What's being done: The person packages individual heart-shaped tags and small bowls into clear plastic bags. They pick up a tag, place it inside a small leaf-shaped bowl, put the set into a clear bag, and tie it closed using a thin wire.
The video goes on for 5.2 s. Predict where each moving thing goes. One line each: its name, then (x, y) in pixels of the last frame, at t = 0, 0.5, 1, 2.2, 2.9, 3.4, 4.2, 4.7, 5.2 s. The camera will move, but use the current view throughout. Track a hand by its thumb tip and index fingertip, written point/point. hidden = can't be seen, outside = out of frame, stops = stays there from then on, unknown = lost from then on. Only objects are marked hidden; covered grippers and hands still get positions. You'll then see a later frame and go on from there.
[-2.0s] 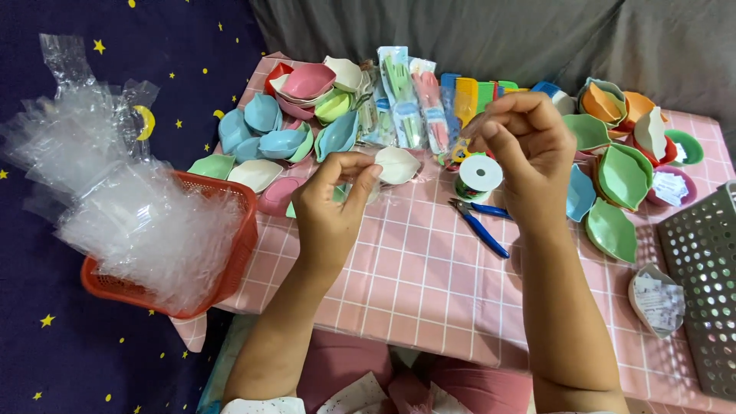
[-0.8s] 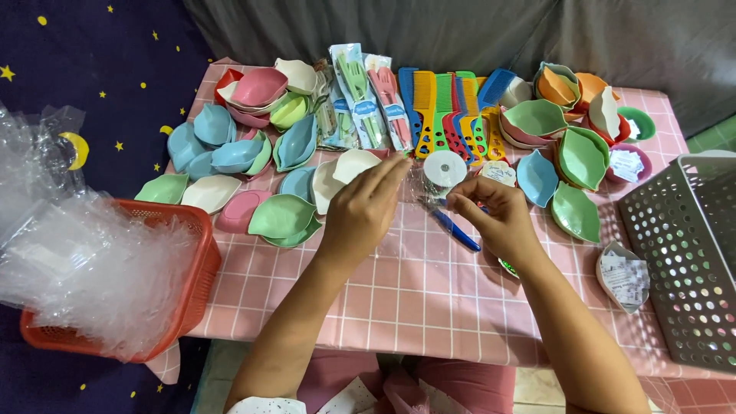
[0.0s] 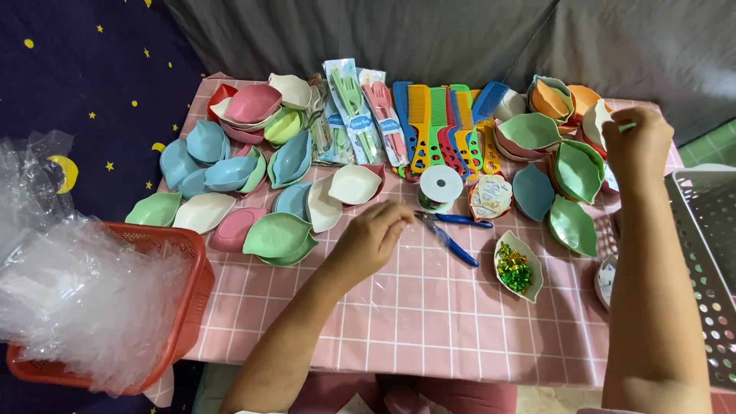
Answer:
clear plastic bag: (419, 259) (427, 280) (406, 279) (394, 292) (389, 289) (404, 292) stops
white leaf-shaped bowl: (596, 123) (619, 95) (552, 110) (439, 229) (407, 269) (417, 268) stops
heart-shaped tag: hidden hidden hidden hidden hidden hidden hidden (492, 196) (440, 232)
left hand: (403, 225)/(410, 223) (412, 248)/(427, 234) (409, 235)/(419, 240) (404, 250)/(408, 251) (413, 246)/(420, 249) (418, 247)/(420, 250) stops
right hand: (613, 124)/(611, 118) (619, 121)/(616, 118) (571, 136)/(571, 135) (464, 213)/(461, 224) (457, 239)/(445, 238) (594, 218)/(591, 212) (522, 207)/(527, 199) (497, 191)/(513, 183) (458, 231)/(451, 225)

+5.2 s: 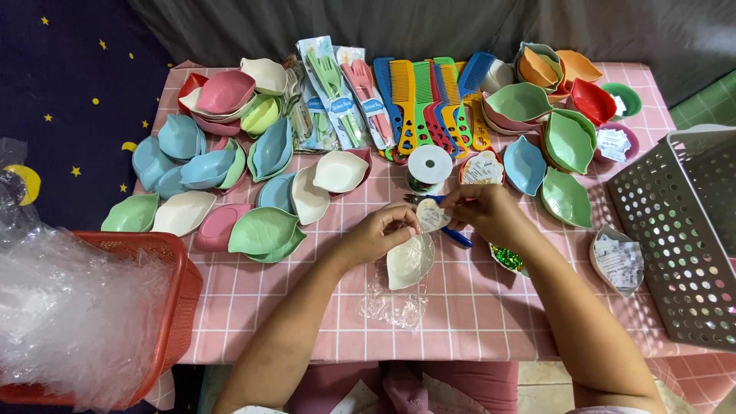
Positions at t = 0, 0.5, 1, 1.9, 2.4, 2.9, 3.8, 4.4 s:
clear plastic bag: (399, 279) (400, 280) (401, 277) (418, 267) (417, 253) (416, 258) (414, 265) (408, 272)
white leaf-shaped bowl: (409, 260) (410, 258) (410, 259) (418, 276) (418, 260) (416, 263) (410, 273) (403, 279)
heart-shaped tag: (431, 215) (410, 255) (408, 258) (418, 275) (418, 265) (416, 268) (406, 277) (398, 283)
left hand: (413, 234)/(416, 233) (412, 233)/(418, 232) (412, 231)/(416, 232) (422, 233)/(425, 231) (417, 222)/(427, 224) (413, 223)/(423, 233) (432, 242)/(434, 241) (432, 253)/(438, 251)
right hand: (450, 212)/(442, 207) (428, 230)/(420, 231) (505, 217)/(506, 221) (430, 252)/(428, 228) (436, 235)/(442, 233) (426, 235)/(422, 221) (431, 234)/(432, 234) (430, 231)/(429, 230)

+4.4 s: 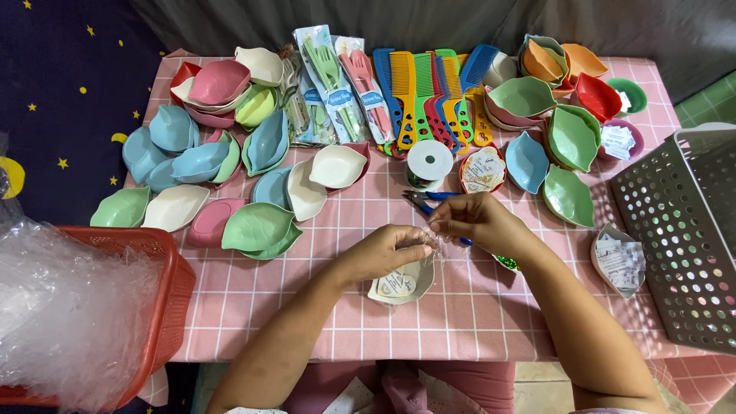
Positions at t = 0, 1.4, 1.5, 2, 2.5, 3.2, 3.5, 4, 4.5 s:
clear plastic bag: (407, 271) (409, 267) (409, 266) (403, 265) (404, 271) (415, 266) (414, 271) (412, 261) (426, 254)
white leaf-shaped bowl: (403, 278) (405, 274) (406, 273) (399, 272) (399, 278) (414, 272) (414, 277) (411, 265) (427, 257)
heart-shaped tag: (397, 283) (402, 281) (403, 280) (395, 277) (394, 282) (413, 277) (407, 281) (408, 268) (426, 260)
left hand: (432, 252)/(438, 250) (406, 226)/(419, 234) (407, 220)/(427, 227) (421, 227)/(416, 245) (428, 244)/(419, 244) (426, 230)/(437, 231) (433, 236)/(441, 237) (414, 229)/(418, 230) (413, 219)/(418, 224)
right hand: (430, 230)/(430, 229) (429, 235)/(426, 232) (429, 233)/(426, 231) (437, 232)/(440, 240) (426, 227)/(424, 229) (435, 229)/(432, 229) (446, 226)/(437, 225) (527, 223)/(521, 226) (506, 228)/(510, 229)

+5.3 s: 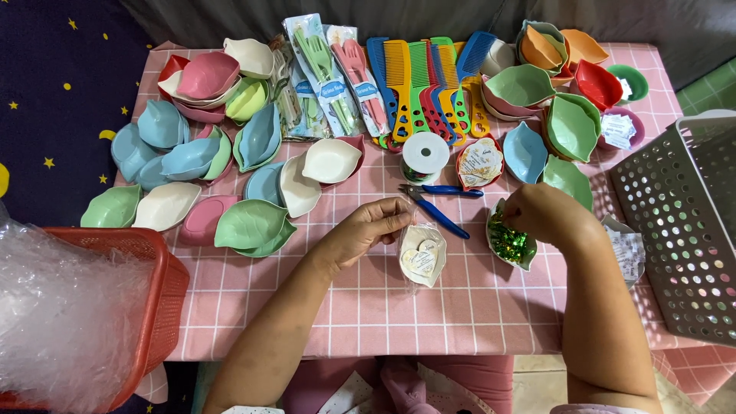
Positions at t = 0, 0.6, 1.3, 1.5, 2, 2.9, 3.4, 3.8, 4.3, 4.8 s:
thin metallic twist tie: hidden hidden (501, 219) (502, 219) (492, 220) (405, 235) (410, 225) (407, 221) (408, 217) (412, 214)
right hand: (506, 224)/(508, 225) (516, 223)/(508, 226) (506, 220)/(507, 223) (512, 221)/(504, 223) (504, 223)/(493, 222) (417, 245)/(410, 240) (422, 231)/(415, 228) (415, 224)/(409, 225) (409, 226)/(408, 223) (417, 217)/(413, 215)

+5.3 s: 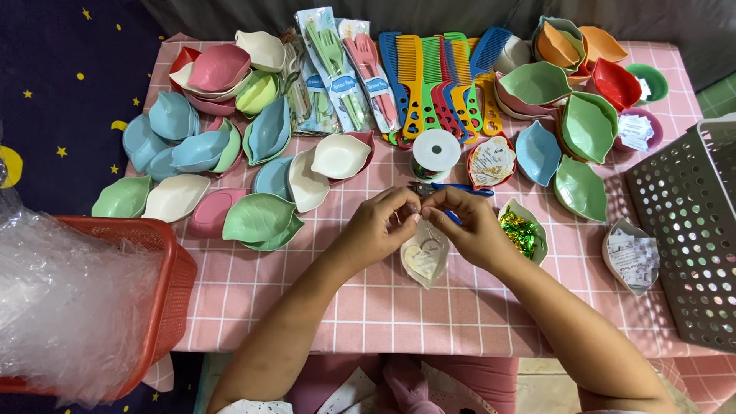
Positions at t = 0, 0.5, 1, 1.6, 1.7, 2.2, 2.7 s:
clear plastic bag: (424, 252) (431, 254) (431, 244) (431, 241) stops
white leaf-shaped bowl: (424, 254) (431, 256) (432, 247) (431, 243) stops
heart-shaped tag: (424, 255) (430, 261) (432, 249) (430, 246) (428, 244) (431, 241) (431, 239)
left hand: (417, 216)/(420, 207) (413, 213)/(416, 213) (414, 206)/(415, 200) (413, 206)/(417, 190) (413, 205)/(405, 183) (421, 207)/(426, 196) (421, 206)/(425, 195)

